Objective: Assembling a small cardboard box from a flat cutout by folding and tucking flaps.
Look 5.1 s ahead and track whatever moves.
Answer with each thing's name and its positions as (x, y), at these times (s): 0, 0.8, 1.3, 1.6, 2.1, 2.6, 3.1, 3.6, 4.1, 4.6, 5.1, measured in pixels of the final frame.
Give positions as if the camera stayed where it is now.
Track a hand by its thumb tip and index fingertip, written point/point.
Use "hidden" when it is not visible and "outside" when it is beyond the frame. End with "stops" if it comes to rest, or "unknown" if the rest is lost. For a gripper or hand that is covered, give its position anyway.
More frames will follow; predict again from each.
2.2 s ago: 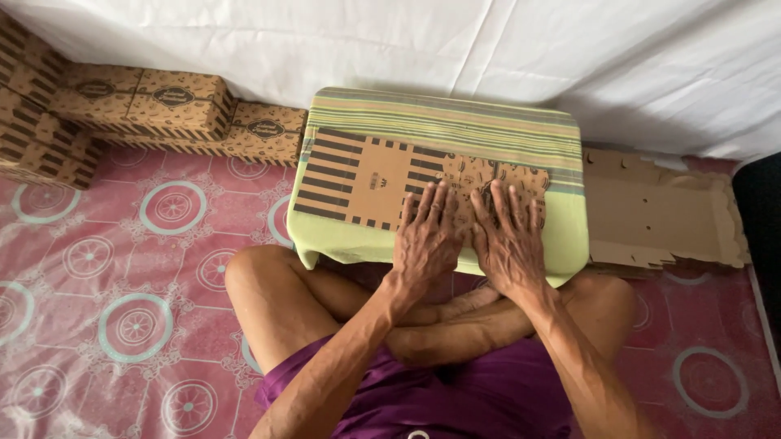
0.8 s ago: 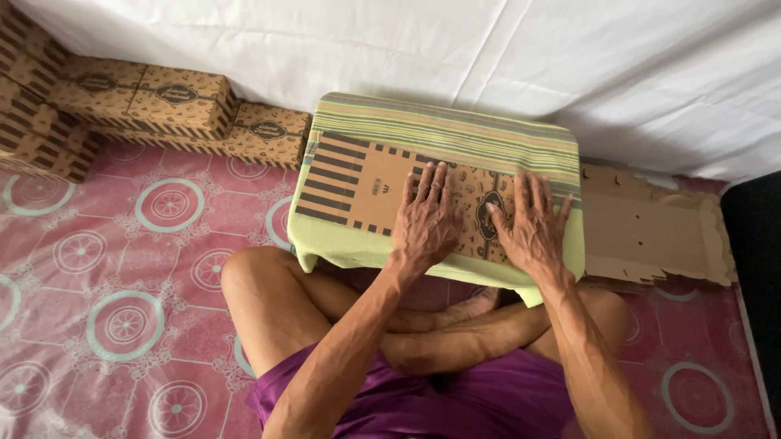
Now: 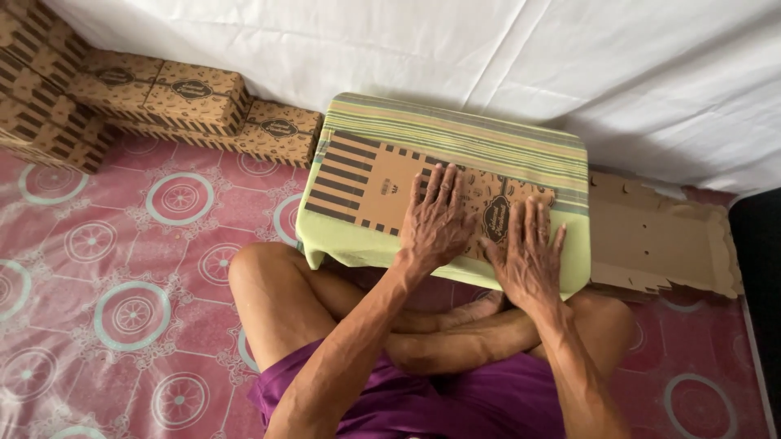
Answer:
left hand: (475, 216)/(459, 175) (458, 212)/(459, 175) (454, 211)/(460, 176) (453, 215)/(458, 175) (451, 211)/(462, 183) (459, 201)/(460, 182) (479, 240)/(483, 210) (398, 219)/(374, 185) (331, 200)/(306, 169) (473, 218)/(468, 188) (451, 192)/(444, 160)
right hand: (486, 241)/(516, 202) (445, 285)/(473, 235) (500, 300)/(526, 258) (498, 308)/(536, 261) (418, 288)/(443, 247) (479, 294)/(499, 256) (503, 300)/(512, 258) (507, 306)/(515, 261) (498, 304)/(513, 261) (474, 228)/(481, 206) (479, 198)/(486, 170)

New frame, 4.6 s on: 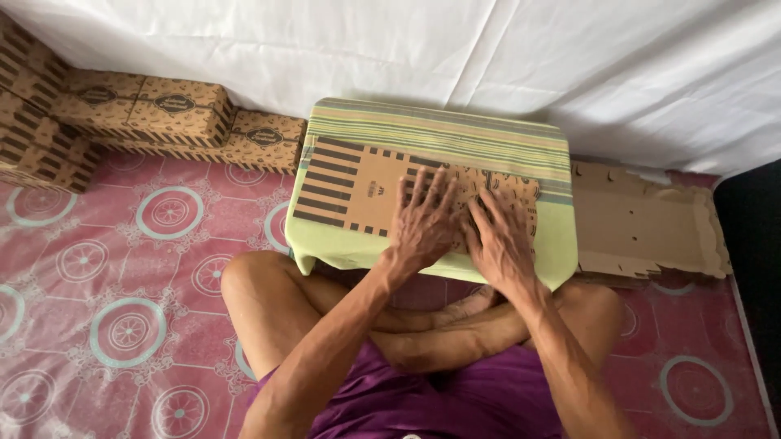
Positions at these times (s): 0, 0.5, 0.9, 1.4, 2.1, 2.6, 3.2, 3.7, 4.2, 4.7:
left hand: (462, 214)/(455, 184) (438, 189)/(430, 157) (374, 164)/(354, 135) (373, 178)/(345, 149) (441, 186)/(425, 154) (465, 214)/(462, 179) (462, 263)/(454, 219) (467, 229)/(459, 197) (462, 193)/(462, 161) (454, 219)/(460, 191)
right hand: (463, 224)/(469, 201) (467, 193)/(472, 165) (451, 204)/(473, 164) (452, 201)/(469, 163) (457, 198)/(468, 163) (473, 195)/(468, 163) stops

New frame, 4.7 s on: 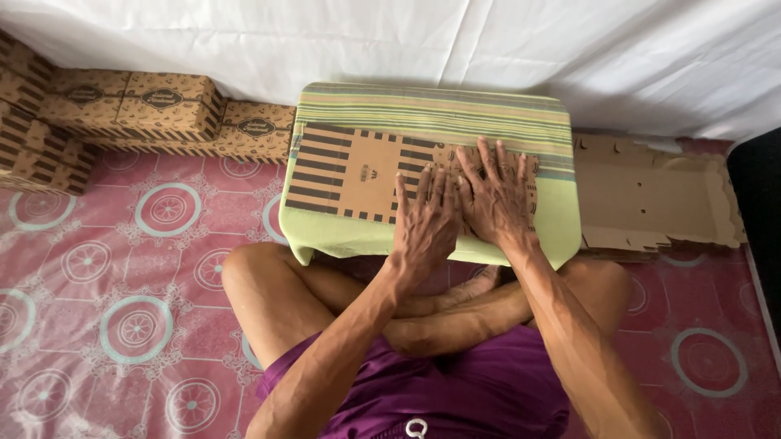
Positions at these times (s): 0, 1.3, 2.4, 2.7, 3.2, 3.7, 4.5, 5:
left hand: (446, 209)/(451, 179) (397, 176)/(387, 146) (356, 250)/(338, 208) (357, 229)/(340, 196) (368, 178)/(350, 152) (369, 171)/(352, 144) (373, 252)/(357, 213) (426, 197)/(411, 163)
right hand: (461, 179)/(460, 148) (455, 215)/(457, 176) (493, 202)/(507, 167) stops

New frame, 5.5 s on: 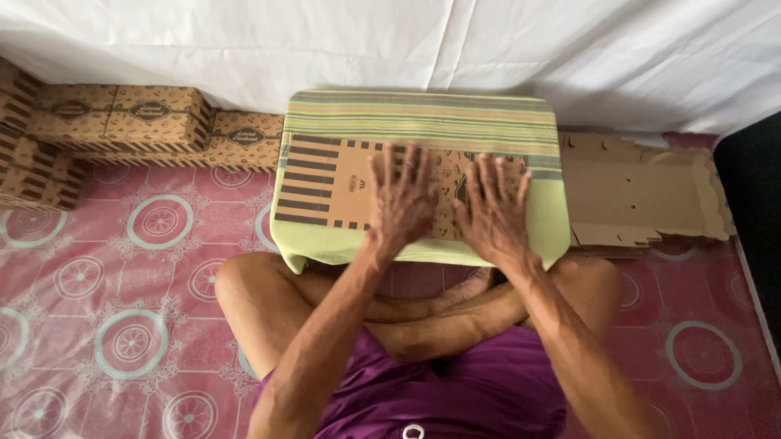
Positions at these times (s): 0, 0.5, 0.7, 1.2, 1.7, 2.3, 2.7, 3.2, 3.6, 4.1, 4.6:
printed brown cardboard box cutout: (403, 189) (404, 190) (404, 190) (400, 189) (401, 190) (401, 189) (400, 189) (401, 191) (400, 189) (398, 190) (390, 172)
left hand: (436, 186)/(425, 154) (444, 191)/(434, 157) (425, 184)/(415, 150) (369, 172)/(356, 140) (384, 175)/(367, 144) (441, 195)/(436, 165) (449, 224)/(439, 188) (437, 267)/(435, 228) (359, 186)/(354, 168) (313, 160)/(299, 133) (277, 144)/(270, 146)
right hand: (457, 200)/(470, 165) (455, 190)/(465, 154) (453, 191)/(466, 153) (454, 190)/(467, 154) (455, 190)/(468, 155) (456, 189)/(468, 153) (453, 190)/(468, 154) (454, 189)/(467, 155) (467, 174)/(467, 140) (488, 156)/(485, 138) (495, 124)/(488, 116)

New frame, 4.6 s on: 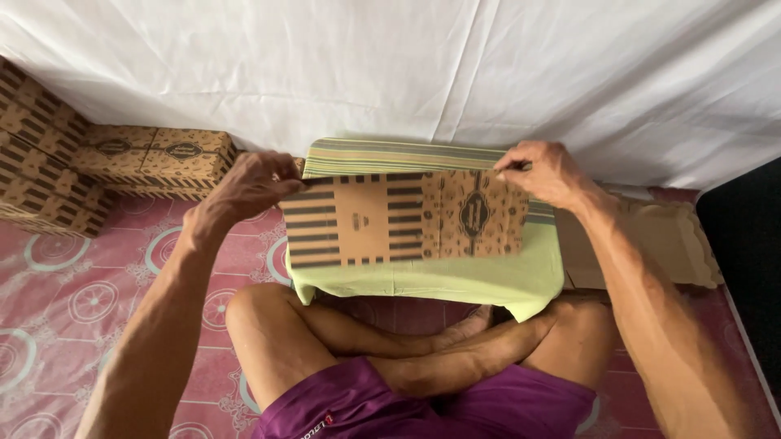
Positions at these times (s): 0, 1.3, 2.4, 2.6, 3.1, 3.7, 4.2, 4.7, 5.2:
printed brown cardboard box cutout: (405, 217) (423, 233) (412, 181) (412, 181) (416, 182) stops
left hand: (304, 187)/(296, 188) (337, 250)/(319, 207) (361, 263)/(352, 256) (371, 257)/(358, 247) (385, 253)/(364, 233) (354, 238)/(356, 217) (373, 233)/(361, 221) (398, 210)/(370, 201) (385, 202)/(372, 199)
right hand: (505, 177)/(498, 170) (498, 244)/(500, 210) (479, 151)/(460, 132) (443, 180)/(443, 160) (420, 229)/(448, 194) (469, 230)/(463, 206) (449, 248)/(461, 225) (426, 254)/(458, 219) (430, 250)/(459, 219)

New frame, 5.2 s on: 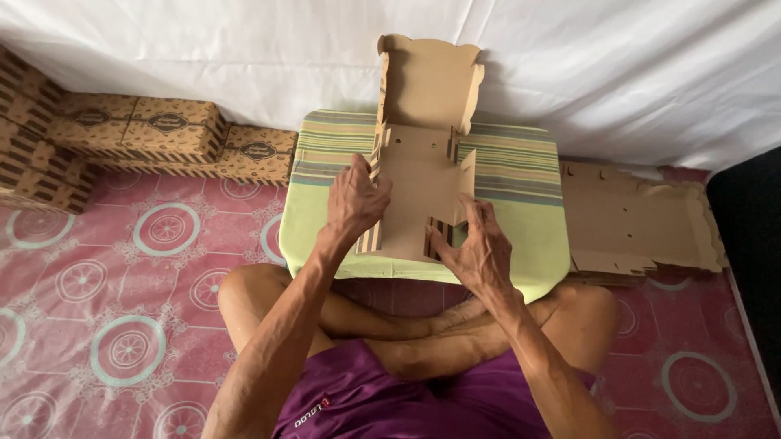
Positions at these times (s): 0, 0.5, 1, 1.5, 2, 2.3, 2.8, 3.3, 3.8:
left hand: (384, 178)/(370, 175) (356, 190)/(348, 189) (358, 198)/(351, 209) (353, 197)/(352, 164) (389, 208)/(369, 217) (411, 238)/(399, 249) (405, 233)/(396, 248) (388, 235)/(372, 207) (388, 249)/(365, 231)
right hand: (429, 227)/(458, 196) (427, 229)/(459, 196) (419, 260)/(459, 194) (455, 195)/(474, 173) (470, 185)/(479, 198) (487, 193)/(493, 183) (410, 258)/(404, 225) (410, 253)/(409, 222) (405, 246)/(410, 232)

